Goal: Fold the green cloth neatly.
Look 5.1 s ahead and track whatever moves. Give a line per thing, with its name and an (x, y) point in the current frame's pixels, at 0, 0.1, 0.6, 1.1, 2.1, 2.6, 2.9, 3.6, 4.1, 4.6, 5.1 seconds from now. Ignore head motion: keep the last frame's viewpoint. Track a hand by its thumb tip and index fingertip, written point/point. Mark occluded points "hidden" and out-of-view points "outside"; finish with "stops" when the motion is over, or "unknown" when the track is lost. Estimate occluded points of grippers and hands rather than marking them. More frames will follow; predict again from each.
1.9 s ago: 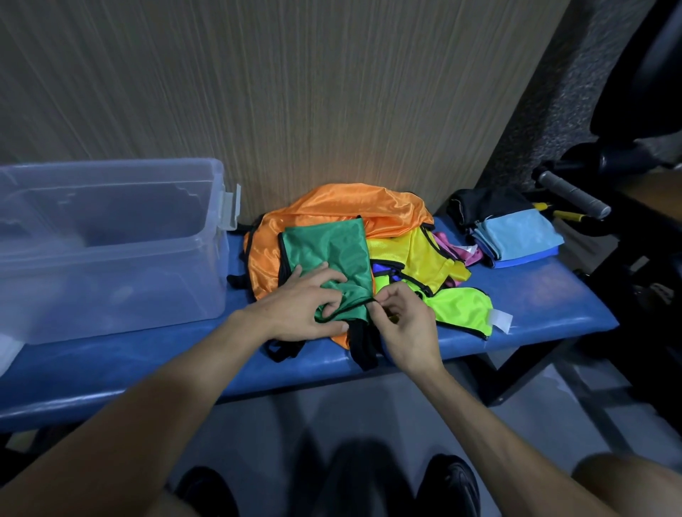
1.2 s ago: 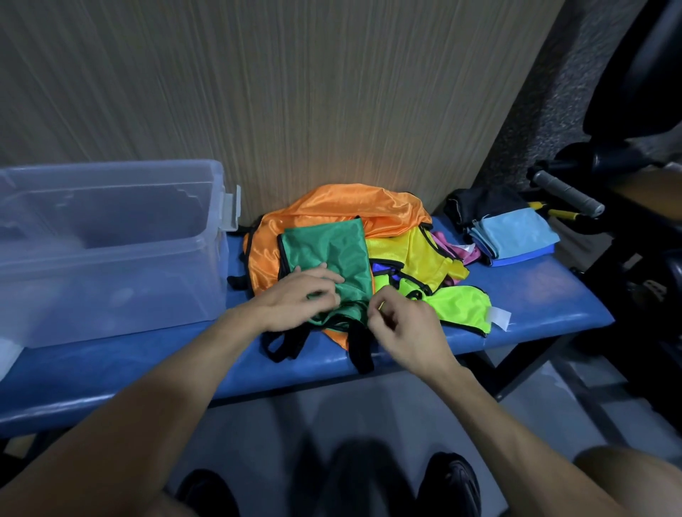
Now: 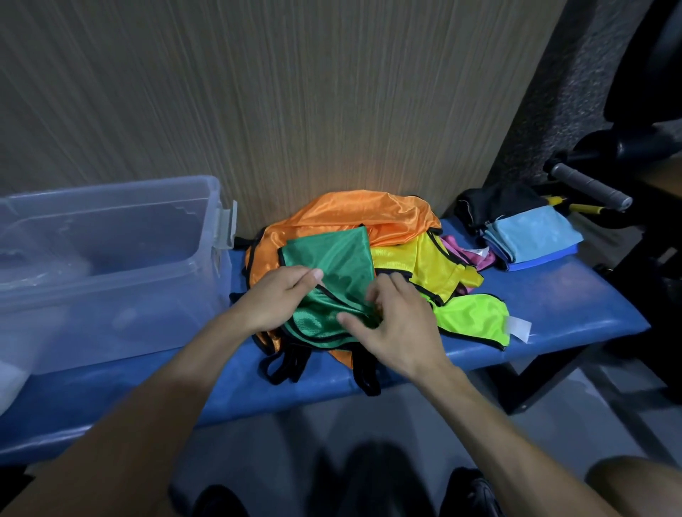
green cloth with black trim: (331, 286) (330, 283) (327, 286) (324, 285) (326, 292) (322, 297) (326, 293) (326, 289) (321, 295) (320, 297) (322, 291)
left hand: (324, 268)/(310, 291) (324, 268)/(316, 293) (320, 266)/(296, 295) (340, 306)/(336, 301) (324, 299)/(325, 307) (302, 325)/(297, 325) (292, 268)/(284, 274) (295, 250)/(283, 238) (322, 367)/(343, 334) (318, 355)/(344, 332) (326, 361)/(332, 354)
right hand: (344, 310)/(372, 307) (333, 310)/(360, 300) (377, 309)/(376, 304) (360, 304)/(361, 317) (376, 338)/(385, 352) (350, 359)/(368, 365) (352, 286)/(369, 290) (321, 324)/(363, 315) (336, 442)/(326, 363) (356, 396)/(337, 376) (340, 322)/(363, 334)

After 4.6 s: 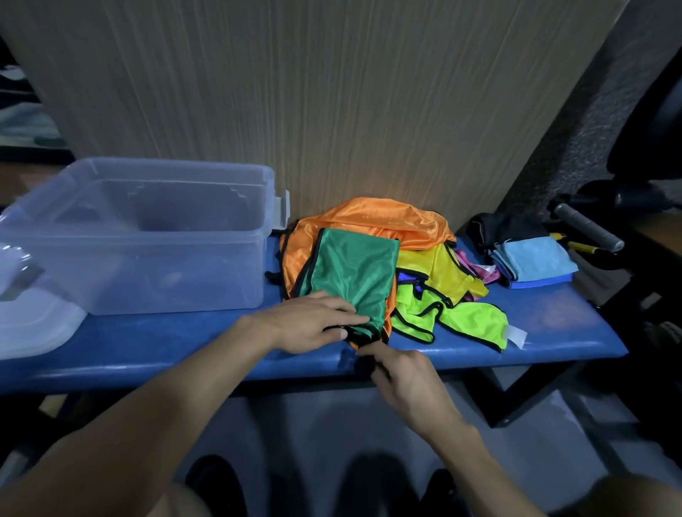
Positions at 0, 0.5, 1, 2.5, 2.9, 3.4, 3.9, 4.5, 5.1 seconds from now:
green cloth with black trim: (352, 281) (353, 278) (353, 273) (355, 274) (352, 277) (351, 279) (352, 279) (351, 280) (350, 297)
left hand: (344, 331)/(368, 316) (349, 338)/(353, 334) (355, 318)/(360, 312) (354, 321)/(365, 309) (314, 336)/(306, 308) (313, 351)/(302, 327) (308, 344)/(313, 326) (314, 337)/(318, 333) (317, 307)/(325, 299)
right hand: (374, 369)/(360, 350) (364, 307)/(385, 318) (370, 307)/(373, 307) (363, 345)/(370, 315) (366, 334)/(367, 309) (362, 342)/(360, 310) (358, 335)/(358, 315) (371, 346)/(357, 317) (375, 347)/(360, 324)

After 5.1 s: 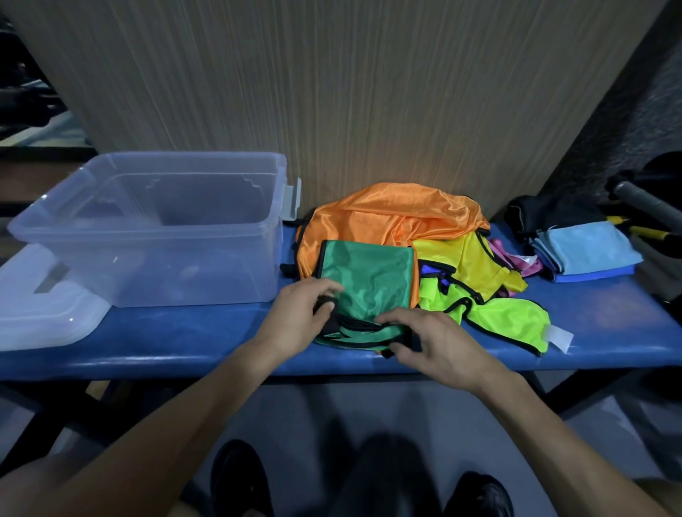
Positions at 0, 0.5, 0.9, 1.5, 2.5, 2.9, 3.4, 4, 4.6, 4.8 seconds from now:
green cloth with black trim: (365, 291) (365, 290) (365, 295) (368, 285) (367, 299) (364, 299) (362, 303) (358, 307) (354, 304) (353, 303)
left hand: (330, 302)/(339, 293) (331, 338)/(335, 312) (338, 314)/(330, 319) (391, 324)/(417, 316) (395, 282)/(403, 289) (386, 301)/(391, 301) (373, 306)/(389, 313) (379, 321)/(382, 323) (332, 383)/(293, 358) (310, 357)/(301, 365)
right hand: (392, 346)/(376, 320) (388, 330)/(384, 308) (397, 339)/(394, 312) (396, 337)/(389, 319) (388, 338)/(398, 327) (386, 338)/(396, 331) (389, 343)/(399, 337) (394, 347)/(395, 341) (387, 343)/(395, 338) (386, 344)/(396, 341)

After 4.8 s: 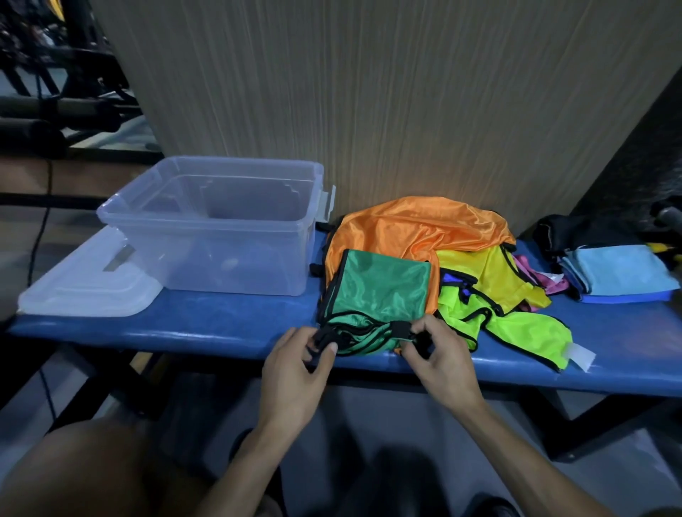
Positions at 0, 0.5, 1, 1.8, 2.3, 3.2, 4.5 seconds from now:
left hand: (332, 346)/(323, 352) (337, 298)/(325, 313) (348, 303)/(344, 291) (356, 316)/(345, 319) (360, 299)/(358, 305) (352, 276)/(357, 284) (352, 267)/(347, 276)
right hand: (403, 344)/(413, 341) (394, 348)/(400, 320) (403, 339)/(409, 304) (418, 314)/(418, 302) (416, 296)/(418, 288) (419, 285)/(426, 286) (412, 285)/(426, 280)

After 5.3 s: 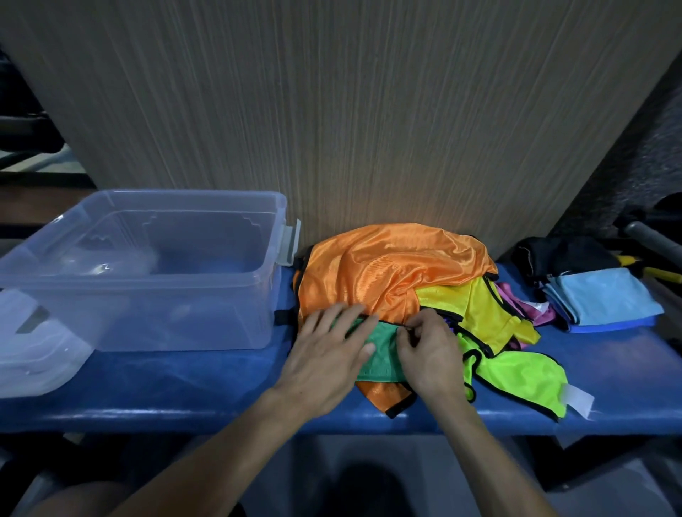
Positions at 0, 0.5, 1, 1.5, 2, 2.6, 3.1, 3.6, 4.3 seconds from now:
green cloth with black trim: (375, 352) (377, 347) (410, 338) (631, 357) (659, 358) (667, 353) outside (658, 348) (658, 356)
left hand: (366, 341)/(371, 311) (364, 348)/(364, 308) (380, 327)/(405, 301) (607, 322)/(603, 307) (603, 312)/(612, 312) (642, 377)/(647, 357) (613, 362)/(638, 359) (650, 355)/(643, 340) (654, 338)/(625, 327)
right hand: (400, 327)/(408, 326) (386, 310)/(404, 345) (417, 311)/(452, 322) (663, 312)/(651, 331) (675, 346)/outside (671, 342)/outside (639, 378)/(655, 380) (655, 355)/(675, 334) (662, 341)/outside

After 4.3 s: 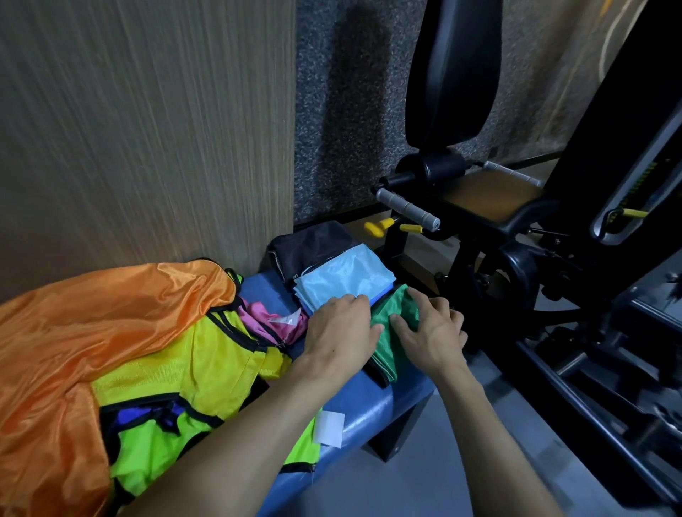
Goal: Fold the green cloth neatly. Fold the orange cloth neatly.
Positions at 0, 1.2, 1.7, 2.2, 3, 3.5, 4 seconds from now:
green cloth with black trim: (392, 330) (394, 322) (398, 318) (374, 349) stops
orange cloth with black trim: (69, 350) (69, 350) (69, 350) (69, 350) (42, 422) (121, 420) (118, 412)
left hand: (383, 317)/(363, 312) (364, 337)/(362, 335) (275, 351)/(288, 335) outside outside outside outside
right hand: (394, 312)/(411, 287) (380, 321)/(393, 290) (348, 324)/(371, 286) (74, 489)/(119, 390) outside (76, 378)/(55, 382) outside

